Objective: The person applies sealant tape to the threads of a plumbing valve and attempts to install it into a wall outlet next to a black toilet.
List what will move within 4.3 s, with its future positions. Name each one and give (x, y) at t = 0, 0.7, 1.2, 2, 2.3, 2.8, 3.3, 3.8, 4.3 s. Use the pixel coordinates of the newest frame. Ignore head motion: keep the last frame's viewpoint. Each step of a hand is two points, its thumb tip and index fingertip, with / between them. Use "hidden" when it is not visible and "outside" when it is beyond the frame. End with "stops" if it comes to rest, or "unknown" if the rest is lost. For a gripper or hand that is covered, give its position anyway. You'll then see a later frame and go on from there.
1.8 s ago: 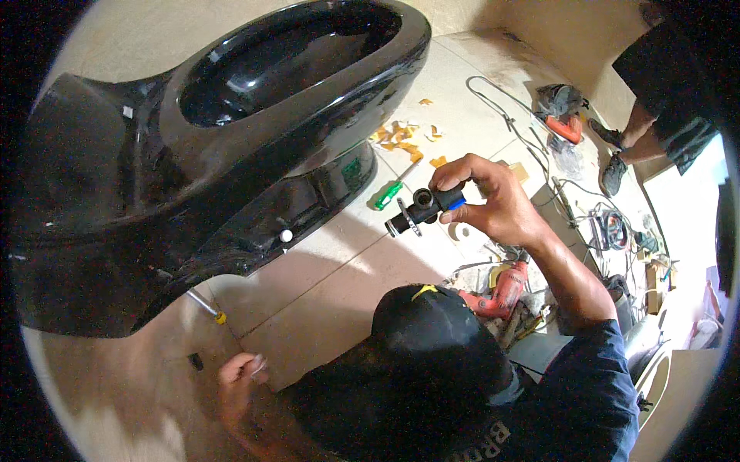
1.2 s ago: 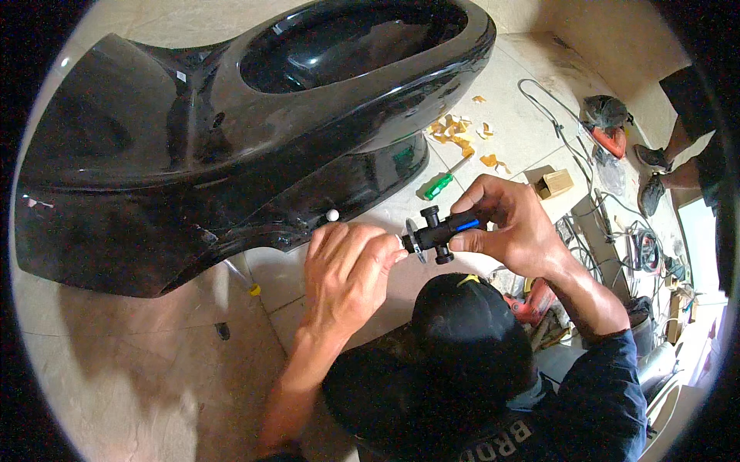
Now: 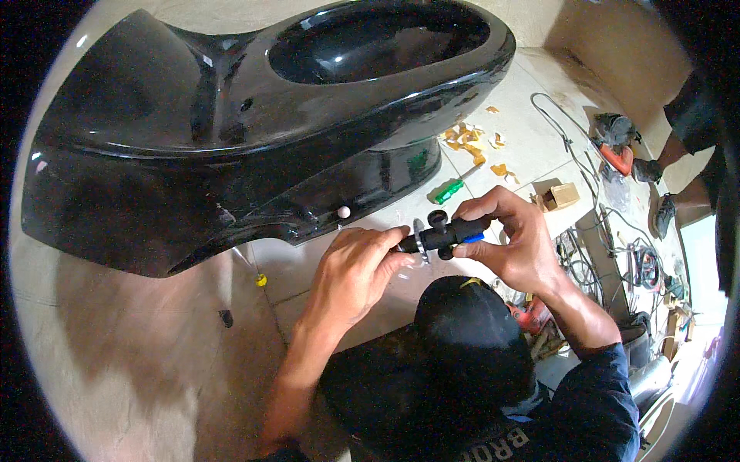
black angle valve with chrome flange: (441, 237) (438, 233) (441, 238) (435, 247) (426, 249) (418, 242) (413, 246) (410, 248) (407, 260)
left hand: (405, 264)/(401, 224) (373, 243)/(369, 232) (316, 245)/(317, 221) (341, 274)/(327, 255) (390, 263)/(382, 246) (346, 230)/(352, 239) (369, 244)/(365, 245) (311, 231)/(324, 234) (370, 274)/(363, 257)
right hand: (460, 256)/(468, 220) (450, 248)/(464, 217) (454, 256)/(467, 224) (448, 262)/(460, 236) (439, 257)/(454, 237) (429, 254)/(445, 240) (425, 258)/(442, 243) (424, 264)/(438, 240) (421, 279)/(439, 251)

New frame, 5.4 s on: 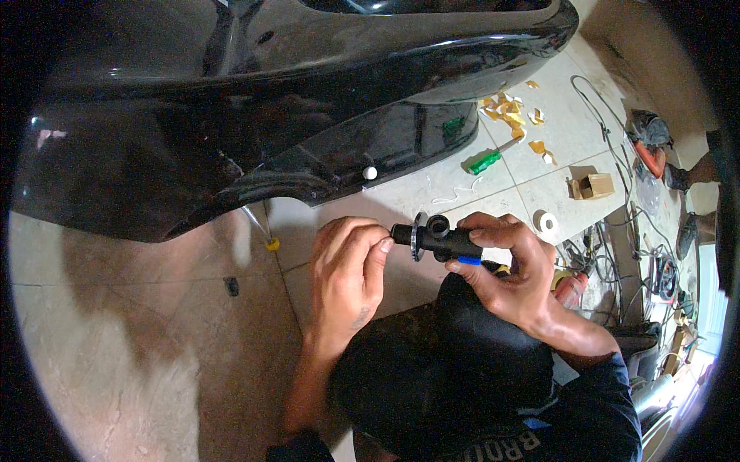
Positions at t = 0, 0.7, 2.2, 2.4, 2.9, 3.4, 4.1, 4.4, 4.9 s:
black angle valve with chrome flange: (437, 239) (438, 237) (383, 316) (388, 330) (389, 329) (378, 337) stops
left hand: (390, 239)/(380, 237) (396, 243)/(386, 237) (358, 303)/(361, 310) (371, 324)/(370, 330) (369, 320)/(368, 315) (352, 326)/(358, 324) (371, 334)/(361, 318) (378, 341)/(358, 325) (380, 344)/(359, 325)
right hand: (454, 264)/(479, 235) (453, 257)/(476, 227) (296, 282)/(274, 260) (261, 291)/(240, 273) (257, 289)/(240, 280) (274, 273)/(242, 271) (266, 277)/(244, 269) (258, 278)/(254, 270) (253, 278)/(244, 266)

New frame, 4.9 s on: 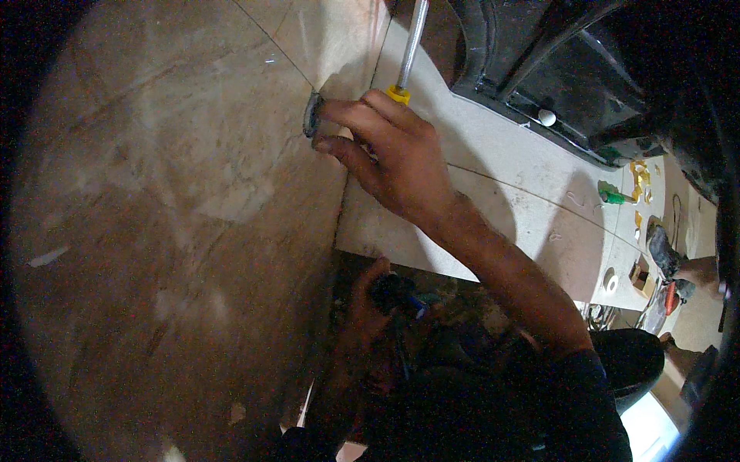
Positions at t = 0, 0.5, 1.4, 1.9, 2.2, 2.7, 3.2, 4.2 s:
black angle valve with chrome flange: (397, 296) (397, 292) (346, 285) (420, 274) (549, 257) (667, 310) (641, 358) hidden
white sealant tape roll: (610, 281) (610, 281) (610, 281) (610, 281) (610, 281) hidden hidden (683, 281)
left hand: (397, 299)/(387, 266) (398, 295)/(389, 266) (362, 289)/(353, 261) (414, 262)/(414, 238) (546, 245)/(540, 239) (637, 283)/(611, 279) (586, 296)/(606, 278) unknown
right hand: (329, 144)/(331, 116) (332, 139)/(341, 134) (270, 155)/(272, 148) (384, 260)/(380, 197) (542, 295)/(565, 234) (659, 320)/(672, 294) (637, 359)/(643, 350) unknown

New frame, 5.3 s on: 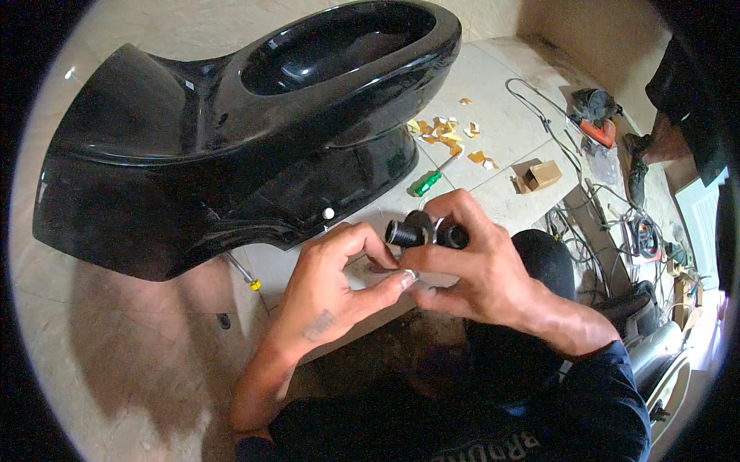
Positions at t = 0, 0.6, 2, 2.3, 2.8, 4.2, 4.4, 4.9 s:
black angle valve with chrome flange: (425, 234) (439, 221) (437, 237) (449, 240) (423, 225) (368, 286) (365, 282) (401, 255)
white sealant tape roll: (399, 278) (401, 245) (423, 276) (428, 285) (365, 171) (522, 248) (522, 248) (511, 249)
left hand: (393, 272)/(388, 262) (390, 254)/(371, 221) (386, 310)/(401, 254) (426, 319)/(412, 214) (350, 191)/(348, 173) (376, 236)/(384, 269) (371, 230)/(383, 263) (429, 257)/(428, 236)
right hand: (425, 291)/(410, 264) (423, 275)/(423, 244) (441, 283)/(431, 254) (458, 298)/(435, 256) (409, 250)/(434, 211) (534, 280)/(540, 272) (518, 266)/(528, 250) (508, 265)/(512, 252)

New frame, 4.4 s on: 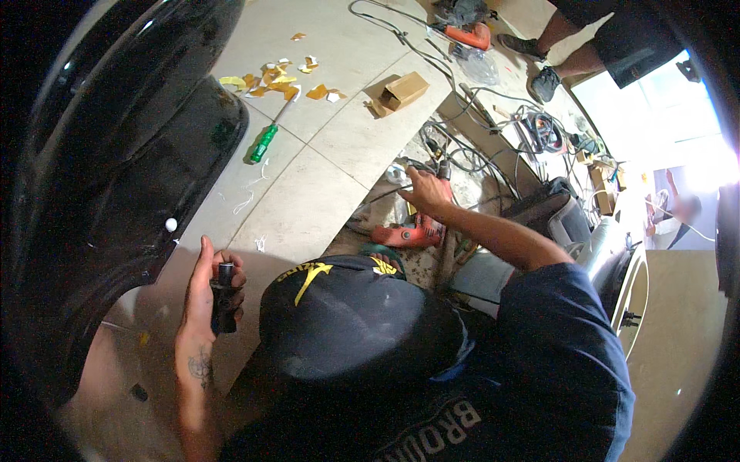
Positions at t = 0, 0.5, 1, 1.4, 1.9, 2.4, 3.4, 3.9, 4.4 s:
black angle valve with chrome flange: (224, 297) (227, 268) (195, 293) (171, 317) (225, 306) (213, 326) (248, 294) outside (178, 321)
white sealant tape roll: (397, 174) (383, 187) (246, 210) (265, 232) (293, 245) (305, 265) (328, 237) (360, 96) (243, 220)
left hand: (204, 235)/(235, 264) (260, 257)/(252, 227) (240, 274)/(215, 247) (200, 300)/(202, 289) (259, 291)/(249, 285) (244, 342)/(241, 326) (292, 294)/(280, 298) outside (240, 316)/(198, 274)
right hand: (403, 194)/(409, 174) (386, 206)/(385, 189) (278, 255)/(270, 216) (308, 267)/(286, 231) (320, 282)/(311, 245) (342, 288)/(334, 255) (355, 287)/(339, 241) (374, 109)/(390, 97) (257, 262)/(258, 208)

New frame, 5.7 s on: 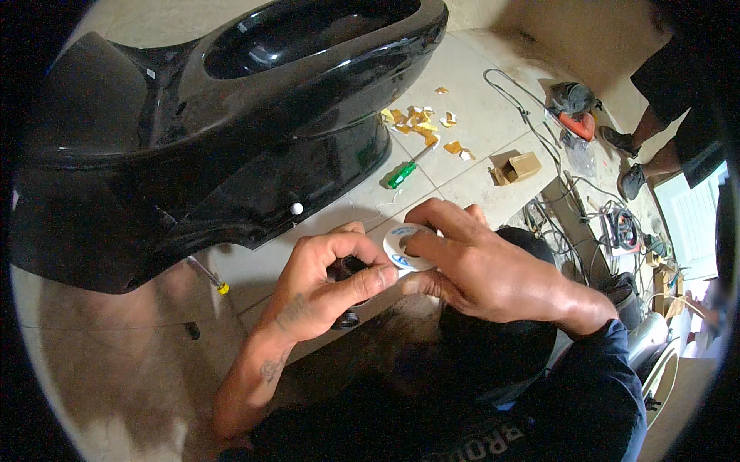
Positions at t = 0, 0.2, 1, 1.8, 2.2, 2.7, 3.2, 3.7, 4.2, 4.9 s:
black angle valve with chrome flange: (346, 289) (341, 288) (380, 267) (384, 255) (337, 280) (391, 330) (393, 346) (390, 322) (376, 243) (377, 241)
white sealant tape roll: (408, 246) (408, 247) (418, 229) (379, 228) (428, 198) (428, 213) (440, 201) (460, 195) (419, 190) (427, 191)
left hand: (392, 278)/(384, 278) (387, 278)/(377, 280) (403, 260)/(367, 218) (339, 216)/(385, 216) (240, 234)/(390, 191) (399, 248)/(390, 245) (389, 254)/(383, 253) (374, 235)/(374, 231) (318, 204)/(390, 203) (352, 211)/(374, 202)
right hand: (415, 285)/(411, 250) (417, 285)/(414, 252) (429, 247)/(428, 228) (392, 255)/(408, 227) (446, 234)/(440, 206) (438, 254)/(432, 226) (433, 230)/(412, 183) (430, 219)/(427, 202) (388, 221)/(386, 204) (400, 212)/(397, 196)

